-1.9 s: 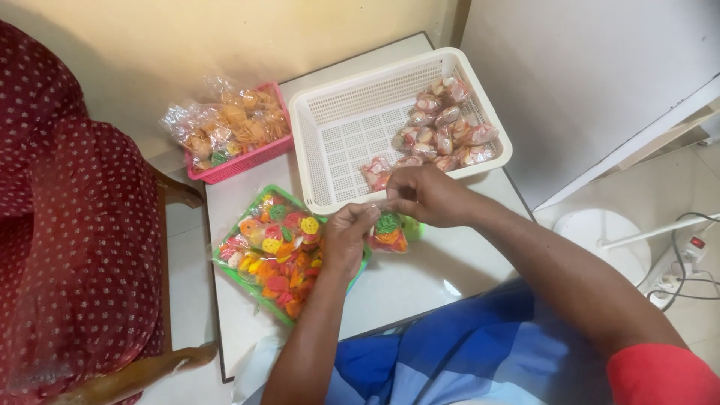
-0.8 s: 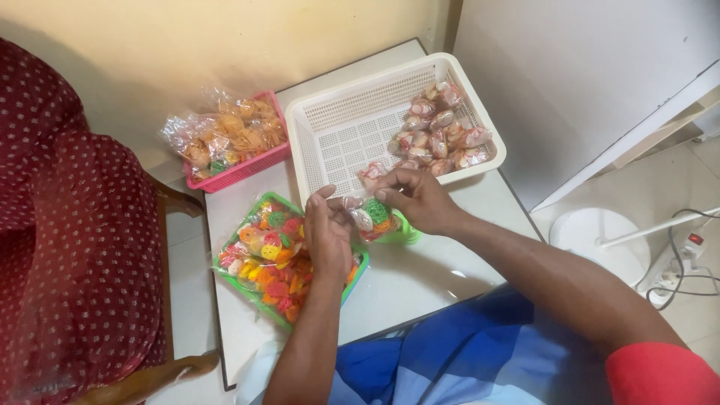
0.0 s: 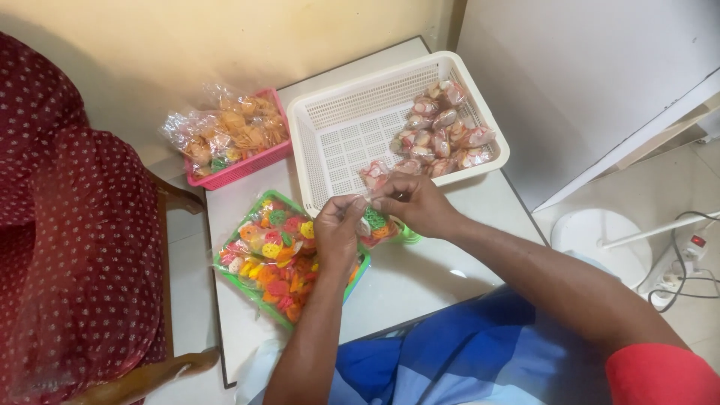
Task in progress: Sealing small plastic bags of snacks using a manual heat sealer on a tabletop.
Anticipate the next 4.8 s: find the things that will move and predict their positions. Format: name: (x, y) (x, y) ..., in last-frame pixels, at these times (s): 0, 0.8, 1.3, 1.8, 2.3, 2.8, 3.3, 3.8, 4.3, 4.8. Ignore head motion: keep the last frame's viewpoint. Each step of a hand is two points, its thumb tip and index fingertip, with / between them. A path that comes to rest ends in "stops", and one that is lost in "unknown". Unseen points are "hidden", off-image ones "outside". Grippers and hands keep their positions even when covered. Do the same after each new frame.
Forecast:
small clear snack bag with green and white wheels: (377, 224) (376, 241) (378, 240) (381, 234) (377, 234) (380, 234) (384, 233) (385, 238) (377, 242) (377, 242)
left hand: (366, 202)/(362, 199) (361, 201)/(362, 199) (368, 199)/(368, 197) (362, 204)/(354, 202) (356, 202)/(349, 208) (360, 207)/(352, 205) (369, 209)/(372, 203) (369, 213)/(359, 201) (365, 212)/(354, 200) (368, 217)/(358, 209)
right hand: (372, 205)/(370, 198) (373, 208)/(364, 204) (369, 218)/(365, 213) (372, 200)/(375, 202) (371, 200)/(375, 206) (373, 200)/(379, 205) (375, 195)/(381, 202) (369, 201)/(373, 207) (369, 206)/(366, 212) (371, 218)/(362, 212)

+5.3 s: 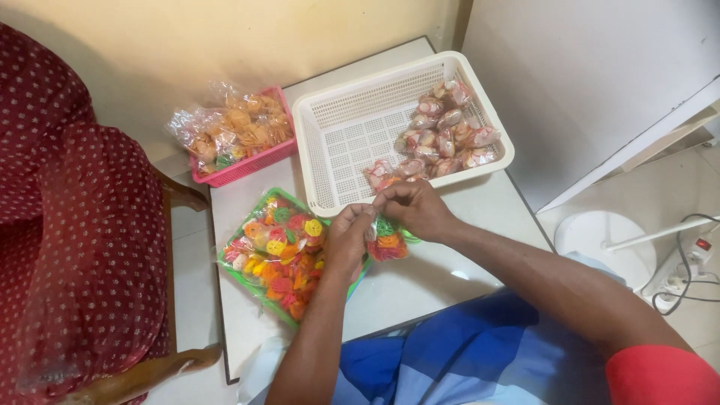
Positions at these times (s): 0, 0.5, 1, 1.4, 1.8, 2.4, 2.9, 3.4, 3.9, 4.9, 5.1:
small clear snack bag with green and white wheels: (387, 237) (387, 237) (389, 236) (387, 232) (384, 229) (383, 226) stops
left hand: (374, 213)/(377, 210) (375, 214)/(380, 212) (381, 217)/(386, 213) (395, 231)/(382, 202) (389, 227)/(383, 205) stops
right hand: (378, 206)/(371, 203) (386, 200)/(375, 212) (390, 213)/(387, 214) (389, 210)/(385, 207) (392, 214)/(394, 214) (388, 199)/(391, 199) (395, 187)/(392, 195) (416, 218)/(415, 219) (414, 220)/(417, 226) (425, 222)/(427, 227) (429, 225)/(429, 229)

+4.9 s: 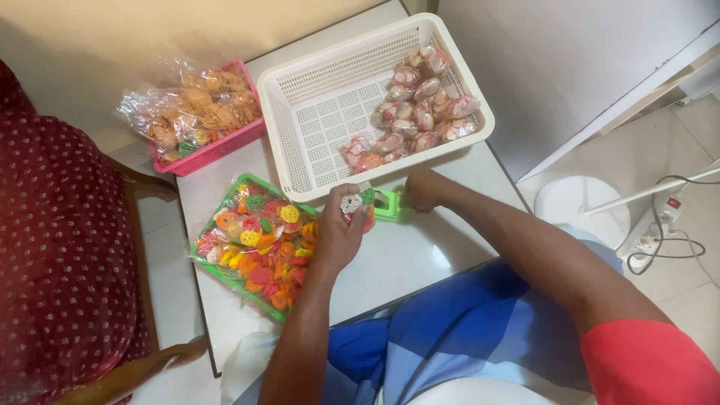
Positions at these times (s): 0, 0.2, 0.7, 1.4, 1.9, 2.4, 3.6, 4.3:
small clear snack bag with green and white wheels: (357, 206) (357, 205) (358, 206) (353, 204) (356, 201) (364, 198) (370, 197) (361, 204)
left hand: (365, 208)/(359, 192) (364, 208)/(359, 192) (365, 207)/(360, 192) (360, 203)/(353, 188) (362, 199)/(356, 186) (369, 206)/(367, 194) (375, 209)/(373, 196) (372, 209)/(359, 189)
right hand: (405, 199)/(407, 204) (410, 202)/(410, 207) (413, 200)/(409, 206) (412, 202)/(410, 209) (390, 187)/(390, 199) (377, 190)/(376, 200) (371, 193)/(379, 208) (366, 195)/(372, 211)

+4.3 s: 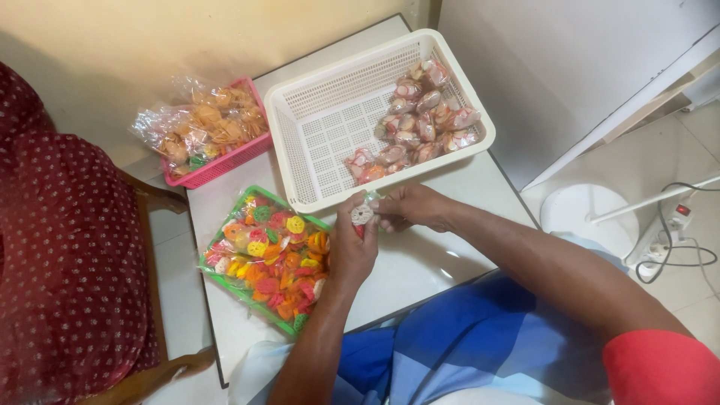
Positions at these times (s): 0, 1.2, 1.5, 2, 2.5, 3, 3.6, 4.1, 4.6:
small clear snack bag with green and white wheels: (364, 214) (344, 170) (338, 178) (350, 184) stops
small clear snack bag with yellow and red wheels: (289, 228) (289, 228) (289, 228) (289, 228) (289, 228) (289, 228) (259, 249) (258, 248) (295, 246)
left hand: (374, 219)/(362, 199) (345, 180)/(335, 159) (338, 188)/(335, 171) (340, 187)/(342, 177) (347, 207)/(345, 190) (277, 252)/(278, 237) (250, 257)/(246, 241) (240, 260)/(243, 257) (282, 240)/(285, 239)
right hand: (368, 205)/(375, 221) (357, 175)/(345, 150) (353, 181)/(342, 172) (365, 174)/(365, 175) (363, 182)/(354, 172) (307, 230)/(294, 214) (272, 245)/(259, 231) (264, 234)/(271, 230) (302, 239)/(307, 225)

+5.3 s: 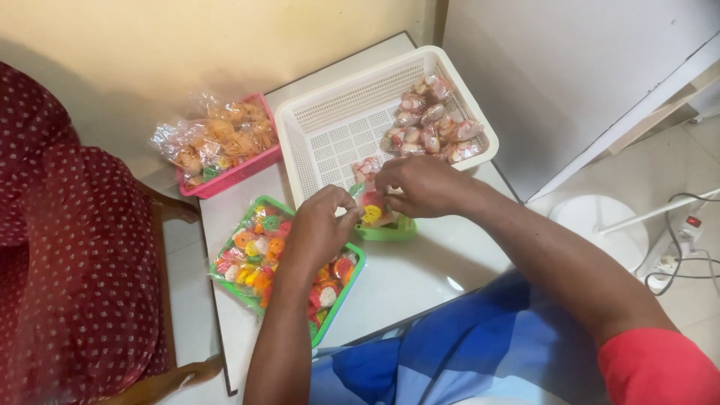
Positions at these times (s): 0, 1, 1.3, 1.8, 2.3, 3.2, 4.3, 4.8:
left hand: (359, 214)/(353, 214) (346, 190)/(332, 190) (377, 206)/(365, 185) (363, 193)/(356, 185) (371, 196)/(371, 195) (345, 190)/(345, 202) (377, 219)/(364, 200) (358, 197)/(357, 196)
right hand: (387, 202)/(386, 201) (359, 190)/(350, 186) (365, 179)/(354, 181) (367, 173)/(354, 179) (359, 185)/(351, 188) (356, 203)/(354, 198) (372, 170)/(362, 176) (364, 181)/(357, 185)

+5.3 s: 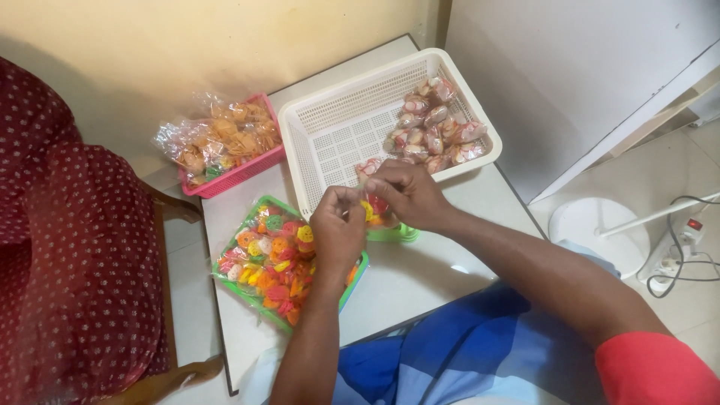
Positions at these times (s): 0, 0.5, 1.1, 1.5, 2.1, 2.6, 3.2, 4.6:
small clear snack bag with yellow and red wheels: (376, 210) (370, 208) (372, 200) (377, 214) (383, 217) (379, 233) (373, 219) (362, 210)
left hand: (357, 210)/(358, 199) (369, 214)/(362, 199) (390, 222)/(375, 193) (394, 236)/(385, 201) (399, 248)/(394, 208) (386, 263)/(391, 224) (387, 254)/(383, 207) (340, 193)/(346, 188)
right hand: (368, 182)/(365, 193) (367, 183)/(365, 195) (392, 164)/(377, 164) (394, 206)/(381, 201) (383, 203)/(378, 199) (390, 220)/(380, 226) (388, 231)/(375, 211) (376, 221)/(365, 167)

